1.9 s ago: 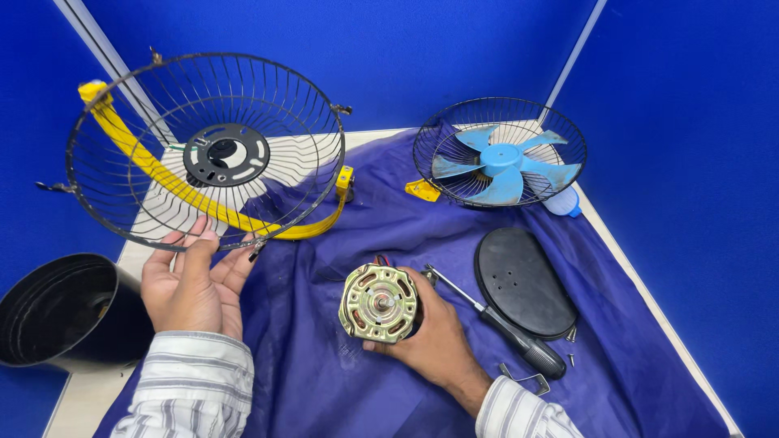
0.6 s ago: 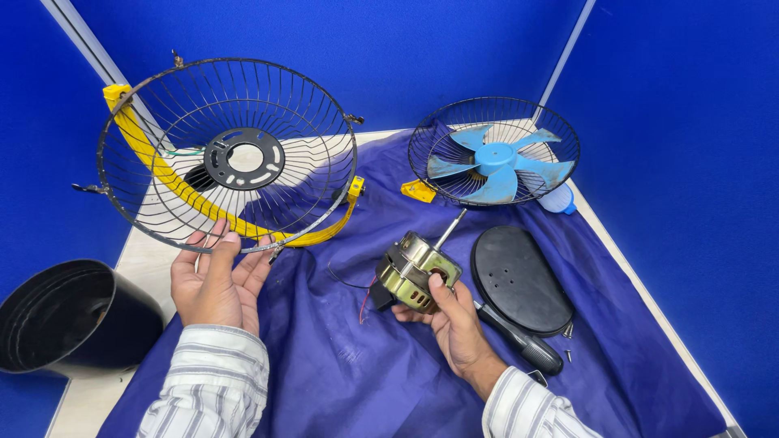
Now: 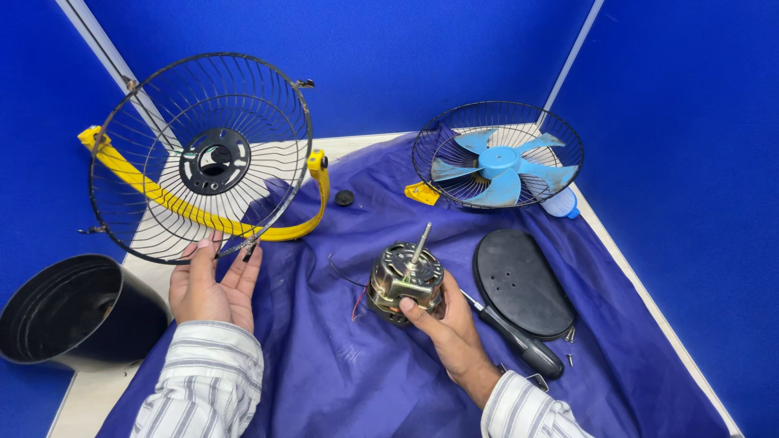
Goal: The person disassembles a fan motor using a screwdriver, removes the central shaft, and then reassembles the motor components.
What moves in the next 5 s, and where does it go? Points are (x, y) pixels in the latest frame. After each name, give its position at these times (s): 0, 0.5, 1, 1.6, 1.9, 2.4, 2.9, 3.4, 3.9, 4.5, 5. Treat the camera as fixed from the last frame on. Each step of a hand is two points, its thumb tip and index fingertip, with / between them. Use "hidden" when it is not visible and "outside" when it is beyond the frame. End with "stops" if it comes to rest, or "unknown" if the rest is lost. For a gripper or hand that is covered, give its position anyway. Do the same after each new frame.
black wire fan guard with yellow stand: (207, 161) (191, 157) (195, 149) (227, 192) stops
brass fan motor with wires: (405, 283) (404, 285) (436, 268) (386, 287) (347, 317) (338, 276) (311, 275) (308, 277) (357, 276) (388, 303) (366, 295)
U-shaped metal bracket: (531, 378) (531, 378) (531, 378) (531, 378) (531, 378) (531, 378) (531, 378) (519, 402) (468, 270) (431, 262) (416, 254)
left hand: (202, 243)/(202, 242) (224, 244)/(225, 246) (185, 238)/(224, 241) (366, 329)/(339, 240) (349, 359)/(330, 264) (358, 315)/(321, 249) (328, 298)/(298, 257) (323, 299)/(295, 261) (373, 323)/(337, 245) (393, 351)/(362, 267) (380, 343)/(343, 263)
right hand: (404, 300)/(411, 267) (402, 302)/(408, 268) (473, 259)/(420, 261) (423, 267)/(356, 288) (388, 292)/(320, 335) (427, 308)/(423, 309) (512, 375)/(528, 326) (523, 402)/(524, 382) (495, 271)/(496, 264) (437, 269)/(426, 240) (429, 256)/(413, 232)

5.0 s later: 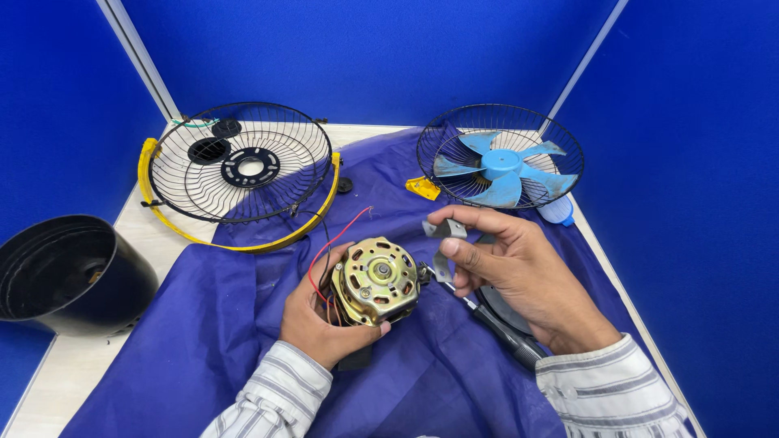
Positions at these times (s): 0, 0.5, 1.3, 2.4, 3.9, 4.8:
U-shaped metal bracket: (447, 237) (393, 257) (376, 263) stops
right hand: (446, 247)/(430, 222) (394, 268)/(383, 246) (381, 283)/(369, 252) (381, 284)/(371, 255) (380, 281)/(371, 256) (408, 271)/(403, 222)

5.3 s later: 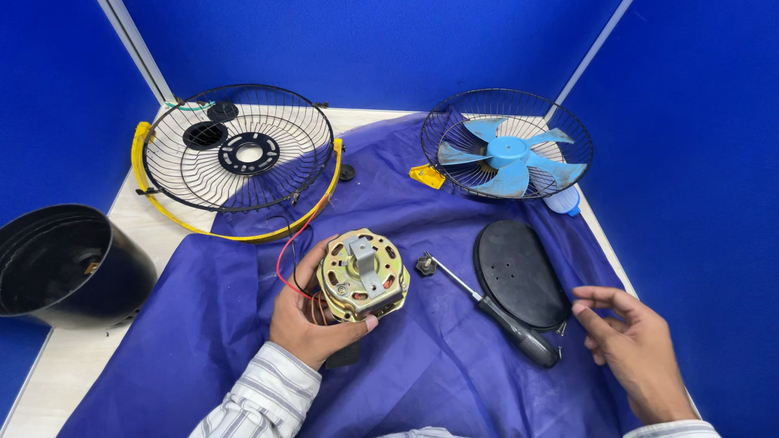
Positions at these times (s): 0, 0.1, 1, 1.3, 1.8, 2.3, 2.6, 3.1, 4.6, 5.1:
U-shaped metal bracket: (363, 258) (363, 257) (363, 261) (363, 261) (367, 263) stops
long silver screw: (561, 327) (561, 327) (561, 327) (563, 328) (572, 320) (477, 261) (374, 233) (360, 238) hidden hidden
right hand: (576, 309)/(572, 297) (585, 322)/(581, 310) (563, 345)/(573, 334) (563, 341)/(574, 331) (580, 327)/(582, 325) (491, 269)/(479, 256) (382, 232)/(367, 216) (369, 239)/(354, 226) (358, 258)/(370, 236) (366, 252)/(351, 242)

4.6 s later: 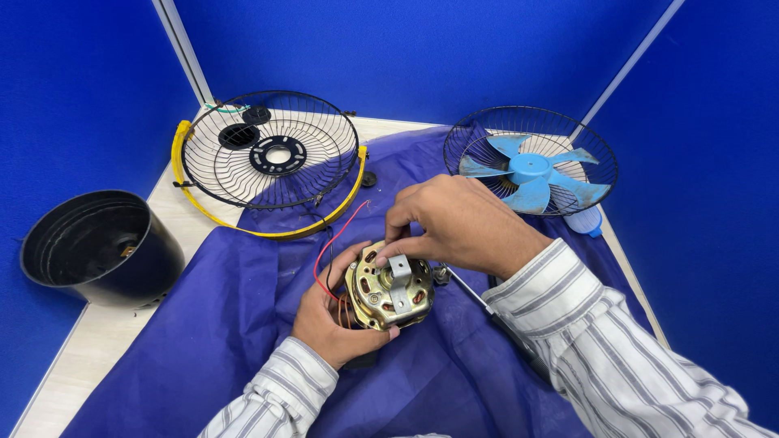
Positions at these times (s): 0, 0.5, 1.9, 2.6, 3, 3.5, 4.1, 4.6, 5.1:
U-shaped metal bracket: (399, 271) (396, 268) (395, 268) (396, 268) (394, 266) (401, 270) (416, 262) (438, 300) (473, 314)
long silver screw: hidden hidden hidden hidden hidden hidden (400, 238) (424, 270) (461, 286)
left hand: (393, 335)/(371, 246) (392, 334)/(370, 245) (392, 336)/(371, 246) (393, 334)/(371, 246) (391, 333)/(366, 246) (393, 332)/(366, 244) (397, 329)/(369, 244) (392, 317)/(359, 238) (354, 309)/(379, 232)
right hand: (384, 262)/(397, 241) (393, 256)/(378, 245) (396, 257)/(400, 245) (393, 256)/(383, 249) (393, 248)/(387, 234) (409, 243)/(405, 230) (401, 272)/(409, 243) (450, 290)/(436, 272) (483, 304)/(470, 290)

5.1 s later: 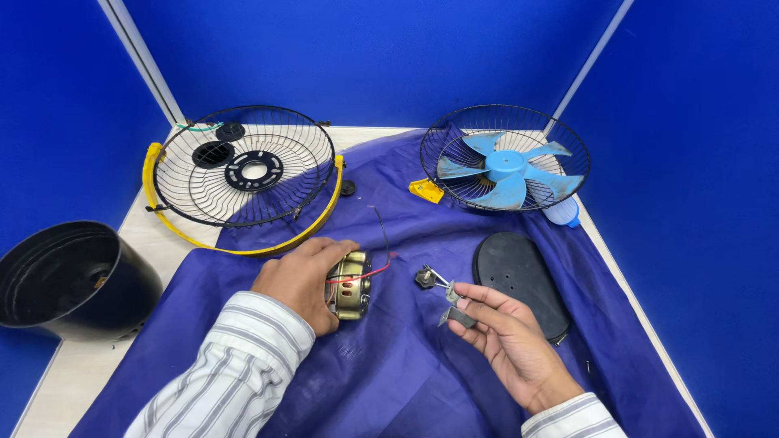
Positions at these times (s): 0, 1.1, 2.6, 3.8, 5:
brass fan motor with wires: (344, 285) (355, 262) stops
U-shaped metal bracket: (456, 313) (407, 245) (391, 259) (394, 271) (394, 278)
long silver screw: (443, 286) (400, 223) (380, 242) (388, 247) (553, 340)
left hand: (337, 319)/(355, 240) (388, 251)/(376, 212) (369, 242)/(356, 222) (376, 257)/(382, 245) (370, 265)/(375, 248)
right hand: (465, 302)/(452, 289) (416, 243)/(410, 225) (387, 276)/(391, 223) (396, 253)/(389, 241) (563, 338)/(561, 340)

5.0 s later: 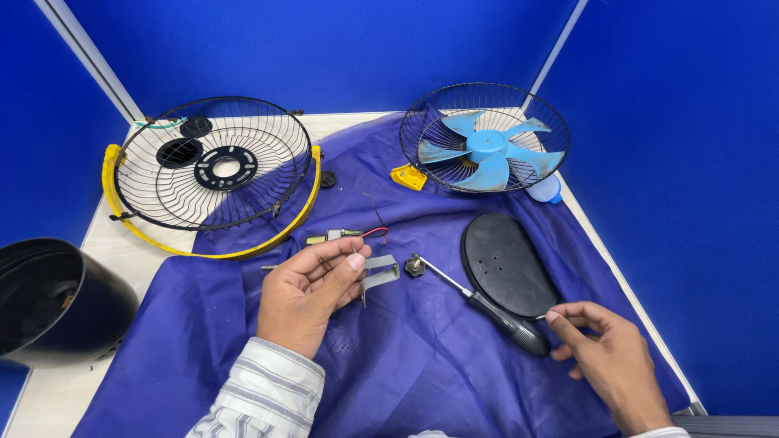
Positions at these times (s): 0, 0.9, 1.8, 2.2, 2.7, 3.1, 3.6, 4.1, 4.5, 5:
U-shaped metal bracket: (380, 271) (382, 278) (383, 278) (377, 276) (355, 263) (243, 239) (187, 247) (244, 255) (287, 259) (316, 275)
long silver screw: (540, 318) hidden hidden hidden (535, 334) stops
black-handled screwdriver: (492, 311) (492, 311) (492, 311) (492, 311) (505, 292) (550, 264) (505, 275) (481, 282) (446, 285) (437, 290)
left hand: (354, 260)/(358, 242) (358, 265)/(363, 248) (360, 267)/(363, 249) (353, 266)/(356, 249) (322, 254)/(328, 237) (202, 230)/(211, 218) (136, 238)/(147, 229) (197, 248)/(208, 234) (252, 242)/(263, 232) (283, 252)/(295, 242)
right hand: (550, 315)/(548, 316) (603, 319)/(586, 298) (553, 324)/(558, 278) (566, 293)/(574, 261) (519, 313)/(527, 296) (570, 280)/(566, 283) (492, 310)/(529, 283) (467, 323)/(497, 277) (438, 325)/(451, 276) (402, 278)/(408, 245)

